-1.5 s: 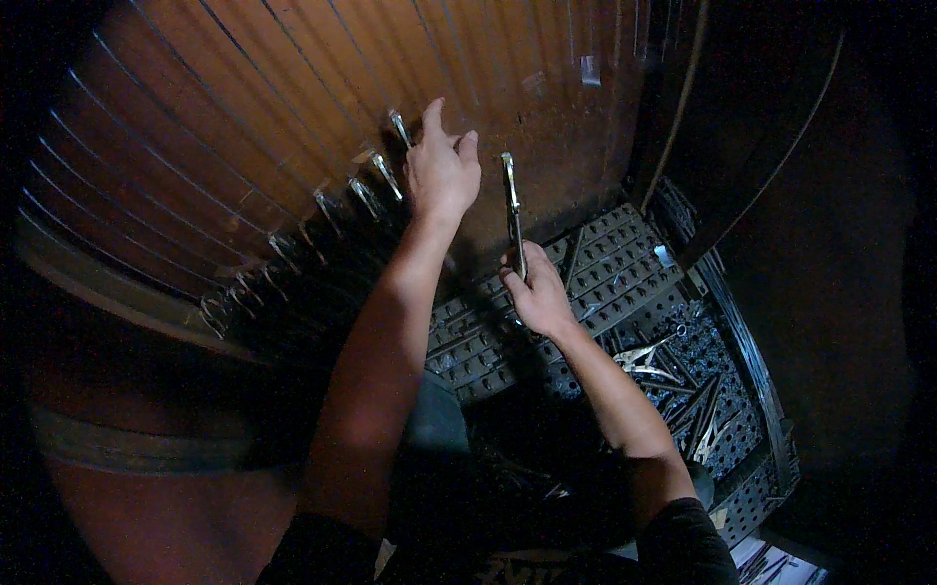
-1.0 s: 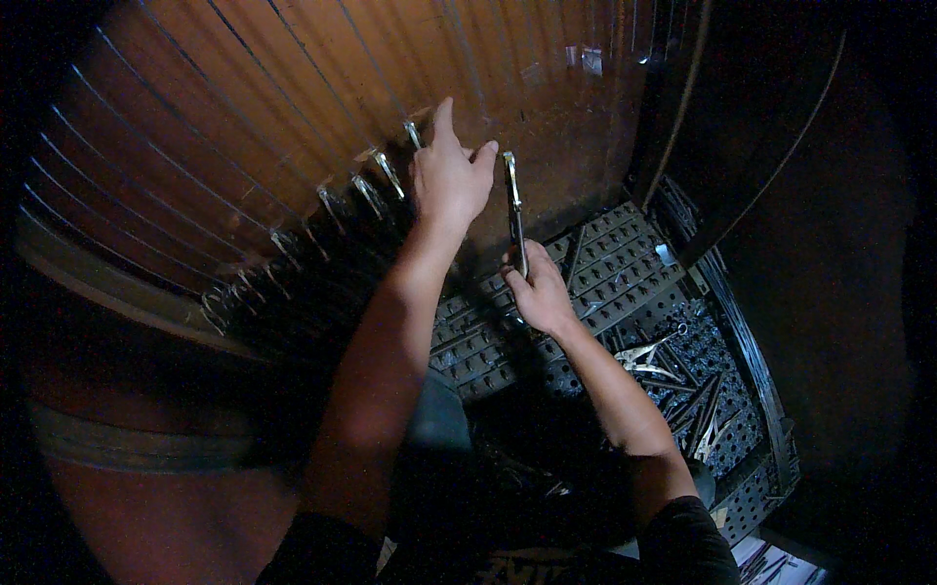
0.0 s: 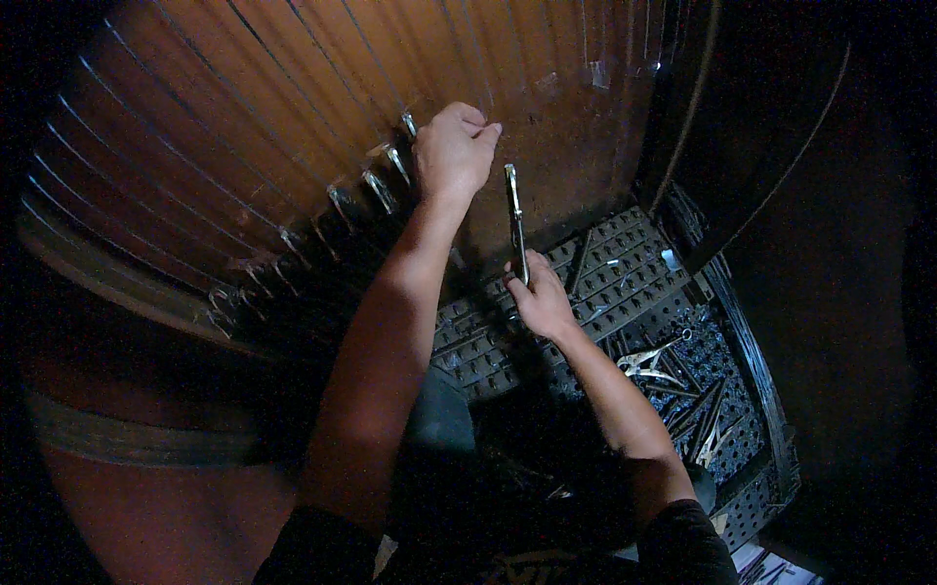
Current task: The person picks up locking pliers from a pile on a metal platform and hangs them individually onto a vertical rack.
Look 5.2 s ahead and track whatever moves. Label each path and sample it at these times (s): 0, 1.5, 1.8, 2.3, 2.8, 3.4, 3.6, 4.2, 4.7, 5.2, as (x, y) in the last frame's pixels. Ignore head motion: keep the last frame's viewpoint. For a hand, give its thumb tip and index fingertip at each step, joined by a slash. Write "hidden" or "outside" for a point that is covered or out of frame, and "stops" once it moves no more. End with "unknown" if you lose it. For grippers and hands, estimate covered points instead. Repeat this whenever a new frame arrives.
left hand: (492, 126)/(478, 124) (478, 144)/(480, 143) (479, 146)/(482, 146) (481, 153)/(487, 151) (481, 155)/(487, 155) (496, 157)/(485, 150) (490, 152)/(481, 146) (531, 246)/(505, 209) (519, 248)/(500, 219) (530, 240)/(502, 216)
right hand: (513, 281)/(514, 267) (508, 286)/(506, 269) (510, 286)/(505, 269) (510, 285)/(510, 266) (503, 278)/(516, 261) (509, 273)/(522, 257) (508, 274)/(522, 257) (509, 274)/(522, 250) (494, 253)/(499, 252) (495, 256)/(503, 245)

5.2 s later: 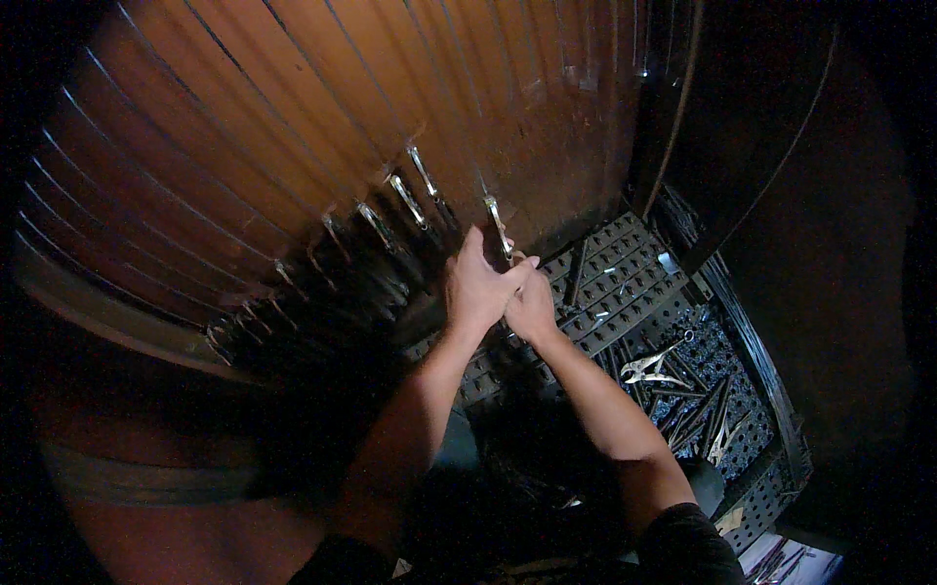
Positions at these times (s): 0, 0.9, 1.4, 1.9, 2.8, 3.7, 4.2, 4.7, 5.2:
locking pliers with shiny jaws and dark handles: (504, 246) (498, 219) (488, 215) stops
small piece of clear tape: hidden hidden hidden hidden hidden (614, 318) (606, 322) (545, 399) (534, 395)
left hand: (528, 261)/(499, 238) (514, 239)/(477, 220) (516, 311)/(490, 275) (517, 373)/(517, 349) (520, 418)/(522, 382) (497, 430)/(508, 393) (494, 433)/(510, 395) (540, 397)/(540, 396) (531, 375)/(531, 391)
right hand: (495, 279)/(502, 266) (594, 398)/(593, 364) (603, 467)/(605, 445) (596, 465)/(598, 458) (584, 442)/(590, 444) (616, 327)/(618, 320) (606, 341)/(606, 337) (551, 408)/(550, 404) (538, 397)/(536, 385)

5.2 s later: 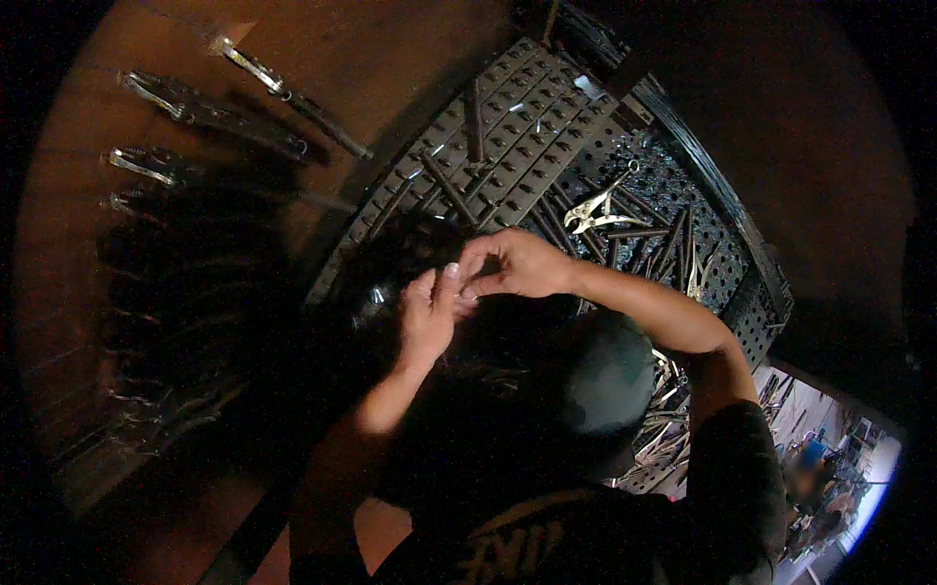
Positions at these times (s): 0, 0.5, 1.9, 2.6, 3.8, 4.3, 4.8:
small piece of clear tape: (466, 291) (436, 195) outside outside (271, 20) outside outside
left hand: (452, 267)/(460, 284) (396, 199)/(402, 205) outside unknown
right hand: (471, 295)/(463, 280) (458, 187)/(455, 196) outside/(290, 1) outside (294, 10)/(289, 25) outside/(279, 6) outside

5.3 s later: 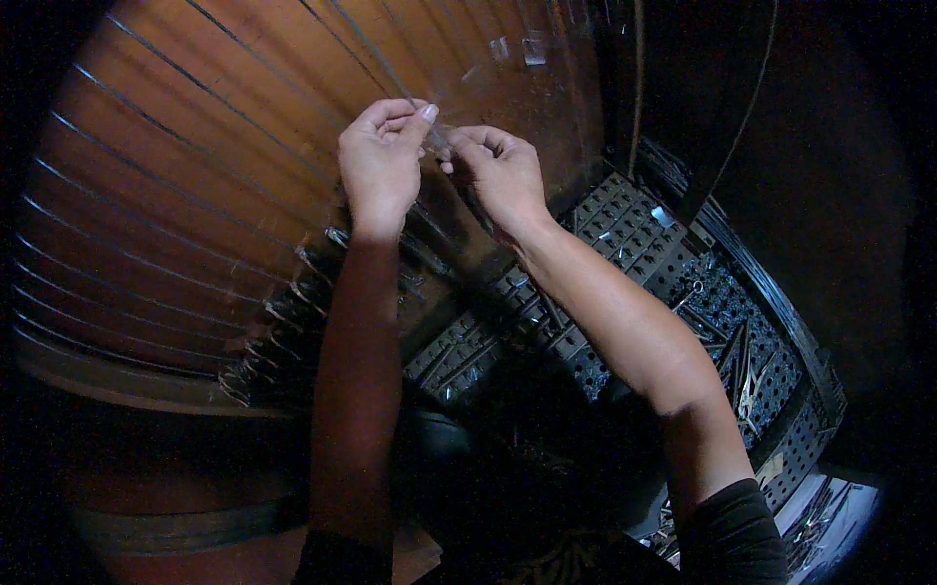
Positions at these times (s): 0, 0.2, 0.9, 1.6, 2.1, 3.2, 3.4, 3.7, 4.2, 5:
worn steel locking pliers: hidden hidden (683, 413) (689, 420) (681, 418) (672, 344) (635, 339) (538, 316) (544, 348) (515, 309)
silver locking pliers: hidden hidden hidden hidden hidden hidden hidden hidden (638, 469) (656, 477)
left hand: (432, 109)/(424, 110) (432, 107)/(425, 107) (376, 259)/(378, 240) (421, 364)/(423, 353) (437, 375)/(436, 366) (598, 377)/(600, 315) (603, 366)/(612, 308) (562, 346)/(545, 318) (546, 354)/(555, 353) (527, 329)/(541, 319)
right hand: (456, 138)/(446, 144) (456, 133)/(445, 137) (759, 400)/(753, 402) (675, 451)/(691, 442) (695, 443)/(703, 432) (689, 348)/(697, 355) (645, 336)/(645, 351) (702, 339)/(686, 347) (618, 488)/(634, 482) (639, 486)/(674, 476)

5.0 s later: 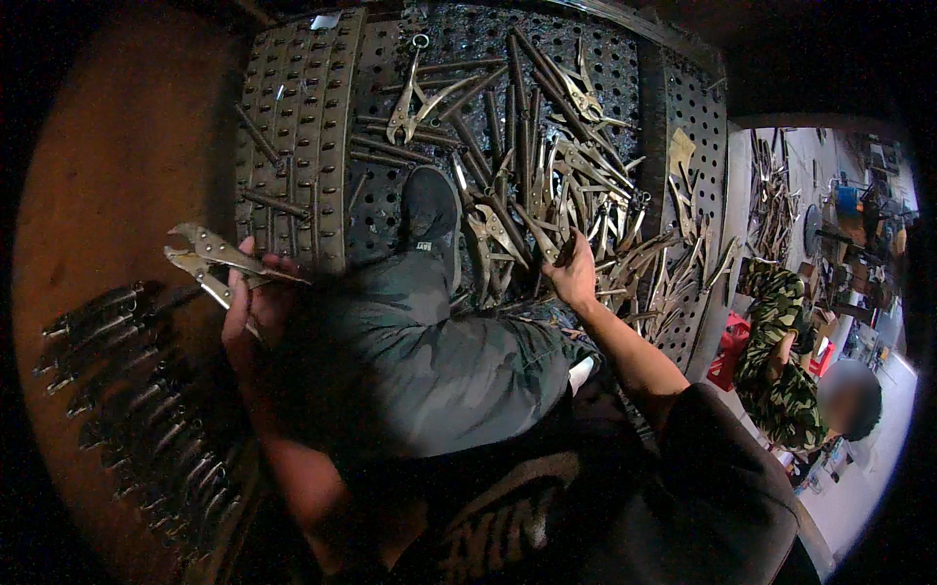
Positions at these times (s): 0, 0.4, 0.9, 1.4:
worn steel locking pliers: (223, 268) (218, 283) (192, 298) (205, 323)
silver locking pliers: (555, 243) (566, 250) (531, 175) (535, 176)
left hand: (238, 277)/(255, 244) (237, 299)/(250, 260) (216, 312)/(227, 269) (215, 342)/(228, 295)
right hand: (544, 267)/(572, 229) (557, 279)/(589, 240) (522, 222)/(540, 188) (487, 239)/(505, 194)

